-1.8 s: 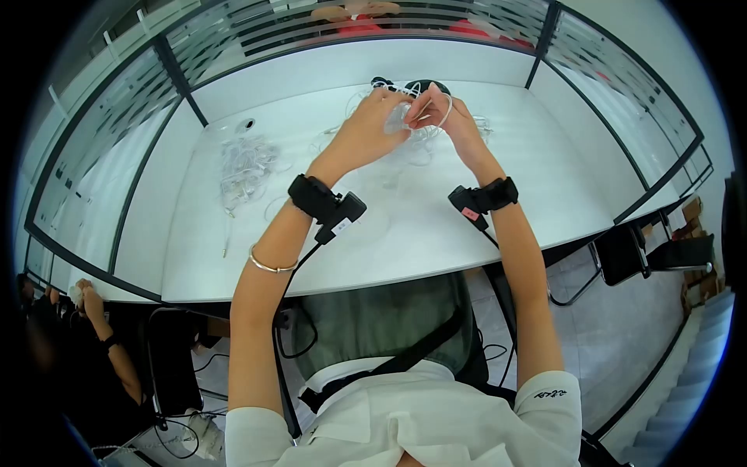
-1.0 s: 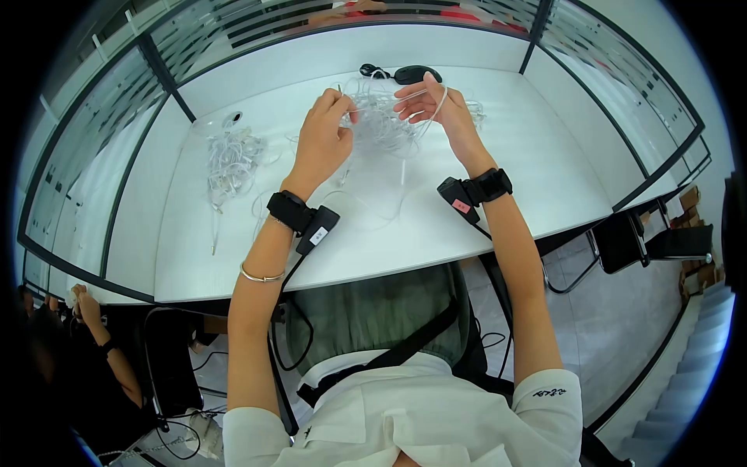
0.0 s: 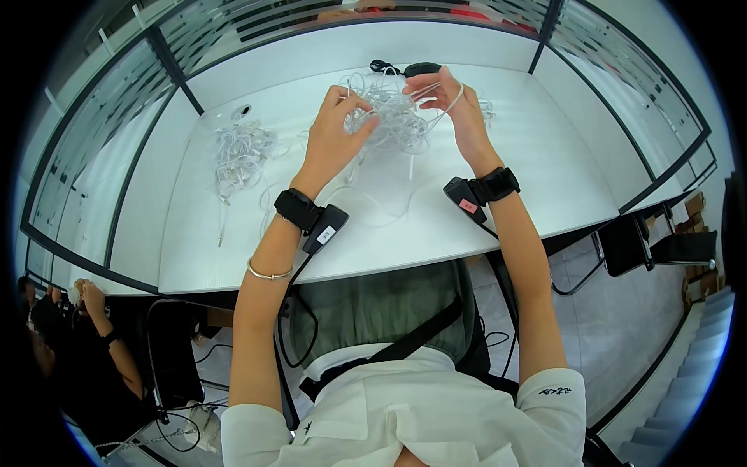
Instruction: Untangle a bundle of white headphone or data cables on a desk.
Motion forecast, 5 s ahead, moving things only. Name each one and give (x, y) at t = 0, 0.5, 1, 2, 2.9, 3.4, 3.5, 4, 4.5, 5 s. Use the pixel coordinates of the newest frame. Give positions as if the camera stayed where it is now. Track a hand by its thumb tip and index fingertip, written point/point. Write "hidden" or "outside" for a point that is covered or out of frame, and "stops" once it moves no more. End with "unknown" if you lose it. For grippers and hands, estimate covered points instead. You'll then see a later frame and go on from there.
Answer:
large tangled bundle of white earphone cables: (390, 114) (391, 119) (390, 120) (388, 125) (382, 124) (388, 116) (383, 120) (386, 129) (379, 130) (372, 135)
left hand: (376, 122)/(369, 111) (365, 114)/(367, 103) (367, 111)/(370, 102) (361, 128)/(371, 109) (351, 106)/(360, 108) (365, 118)/(354, 85) (367, 116)/(360, 73) (377, 123)/(378, 111) (353, 123)/(351, 123) (348, 120)/(346, 121)
right hand: (449, 68)/(410, 84) (457, 64)/(417, 79) (413, 91)/(398, 99) (456, 65)/(411, 78) (407, 115)/(407, 113) (411, 90)/(413, 89) (399, 94)/(402, 91) (372, 96)/(372, 89) (404, 68)/(392, 74) (380, 124)/(382, 115)

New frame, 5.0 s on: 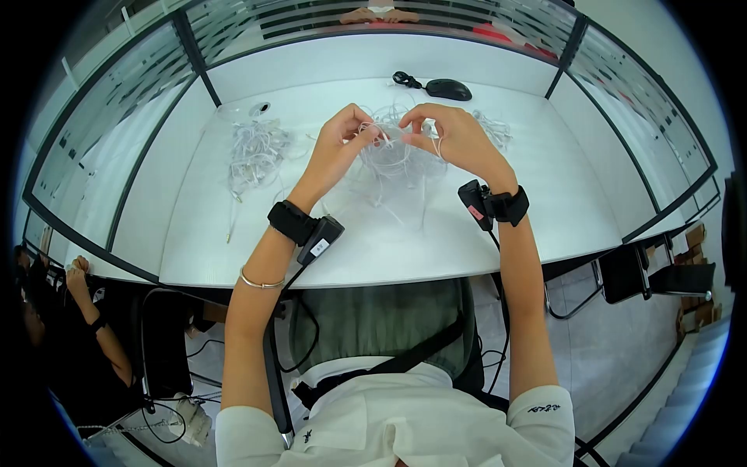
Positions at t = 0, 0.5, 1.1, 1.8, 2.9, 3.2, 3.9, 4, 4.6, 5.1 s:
large tangled bundle of white earphone cables: (397, 148) (403, 145) (399, 149) (405, 145) (412, 147) (401, 140) (387, 133) (387, 134) (393, 138) (385, 143)
left hand: (375, 130)/(372, 131) (381, 150)/(385, 138) (381, 136)/(385, 126) (378, 133)/(374, 132) (387, 155)/(394, 132) (376, 140)/(377, 118) (364, 138)/(366, 118) (364, 141)/(367, 121) (362, 138)/(359, 130) (377, 145)/(372, 134)
right hand: (407, 138)/(408, 129) (417, 123)/(428, 117) (399, 130)/(403, 115) (424, 103)/(430, 100) (478, 57)/(438, 79) (515, 41)/(469, 60) (436, 181)/(407, 150) (441, 184)/(404, 143) (432, 137)/(417, 127) (400, 142)/(408, 142)

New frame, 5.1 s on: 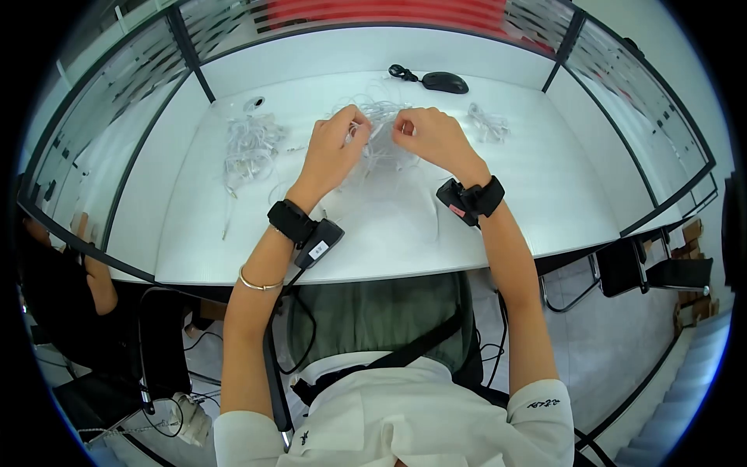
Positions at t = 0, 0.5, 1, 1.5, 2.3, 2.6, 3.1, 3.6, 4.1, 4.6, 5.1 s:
large tangled bundle of white earphone cables: (379, 137) (378, 138) (387, 144) (380, 150) (385, 150) (386, 153) (386, 151) (380, 142) (378, 145) (378, 139) (378, 136)
left hand: (371, 138)/(366, 128) (358, 115)/(354, 112) (384, 137)/(371, 128) (378, 146)/(374, 130) (374, 142)/(371, 128) (378, 155)/(374, 139) (384, 147)/(379, 143) (373, 132)/(363, 128) (367, 130)/(355, 127) (369, 119)/(359, 118) (365, 116)/(360, 112)
right hand: (394, 135)/(402, 135) (400, 134)/(407, 137) (403, 125)/(408, 135) (397, 131)/(402, 140) (402, 124)/(405, 133) (398, 119)/(402, 130) (401, 115)/(403, 128) (393, 120)/(400, 135) (394, 134)/(395, 141) (387, 141)/(396, 137) (385, 133)/(395, 128)

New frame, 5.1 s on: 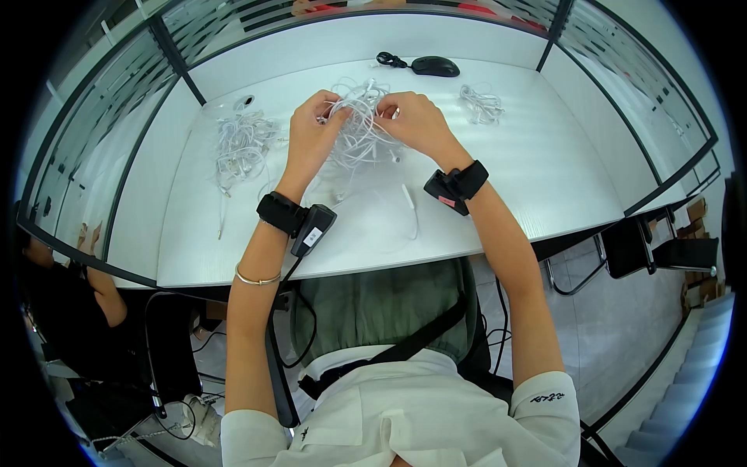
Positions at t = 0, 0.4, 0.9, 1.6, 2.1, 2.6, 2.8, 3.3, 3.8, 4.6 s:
left hand: (347, 106)/(343, 103) (345, 109)/(337, 107) (346, 109)/(340, 103) (351, 114)/(346, 97) (348, 108)/(350, 102) (348, 104)/(347, 111) (348, 103)/(346, 110) (346, 101)/(351, 110) (339, 100)/(353, 107) (352, 121)/(344, 102)
right hand: (370, 122)/(381, 116) (370, 108)/(383, 111) (369, 108)/(368, 112) (373, 104)/(369, 108) (373, 105)/(372, 104) (380, 109)/(386, 112) (393, 86)/(397, 89) (373, 109)/(381, 105) (369, 115)/(372, 110) (372, 115)/(374, 102)

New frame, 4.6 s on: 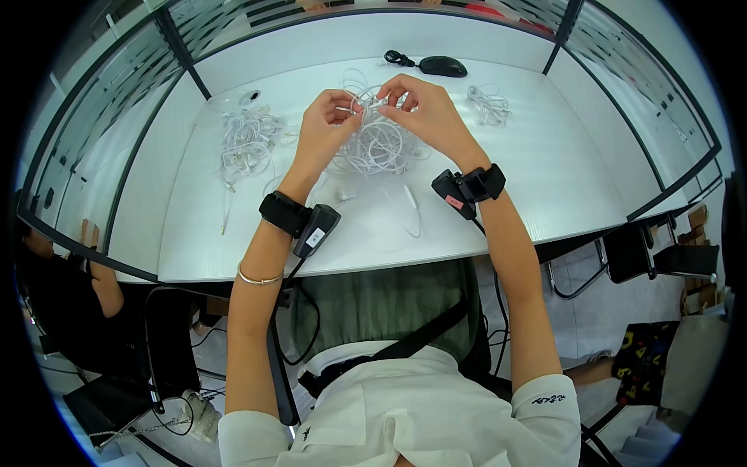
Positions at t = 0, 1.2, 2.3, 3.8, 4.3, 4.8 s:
left hand: (361, 118)/(354, 99) (363, 120)/(355, 117) (340, 91)/(330, 97) stops
right hand: (382, 112)/(384, 100) (375, 118)/(375, 107) (372, 127)/(376, 118) (374, 118)/(381, 118) (372, 121)/(361, 114) (370, 126)/(369, 118)

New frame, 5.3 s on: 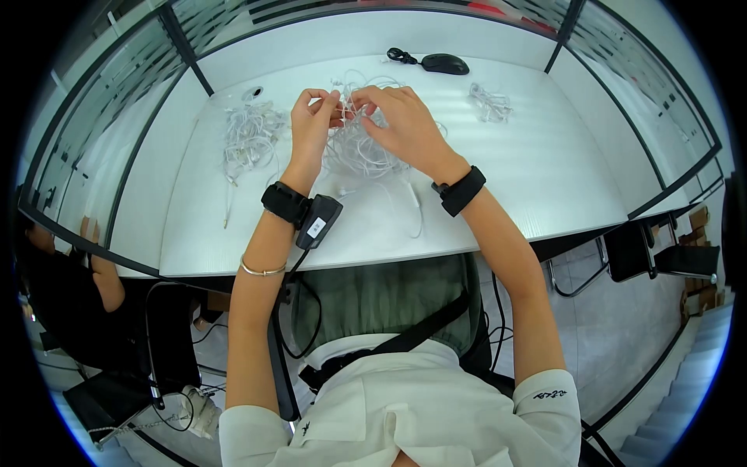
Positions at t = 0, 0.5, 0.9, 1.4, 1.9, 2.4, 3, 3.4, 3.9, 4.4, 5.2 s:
large tangled bundle of white earphone cables: (365, 137) (368, 134) (372, 131) (376, 136) (375, 130) (378, 129) (385, 130) (386, 127) (382, 132) (377, 130) (373, 134)
left hand: (336, 90)/(331, 98) (339, 89)/(340, 95) (350, 92)/(353, 88) (373, 108)/(368, 96) (351, 103)/(347, 92) (345, 101)/(350, 93) (364, 113)/(360, 99) (365, 120)/(355, 95) (365, 124)/(356, 111) (360, 110)/(354, 112) (354, 106)/(356, 99)
right hand: (366, 122)/(357, 104) (366, 116)/(365, 100) (372, 110)/(378, 98) (371, 115)/(374, 99) (379, 109)/(379, 105) (391, 86)/(388, 89) (409, 73)/(394, 72) (399, 84)/(386, 81) (396, 117)/(393, 111) (384, 116)/(390, 113) (395, 123)/(390, 118)

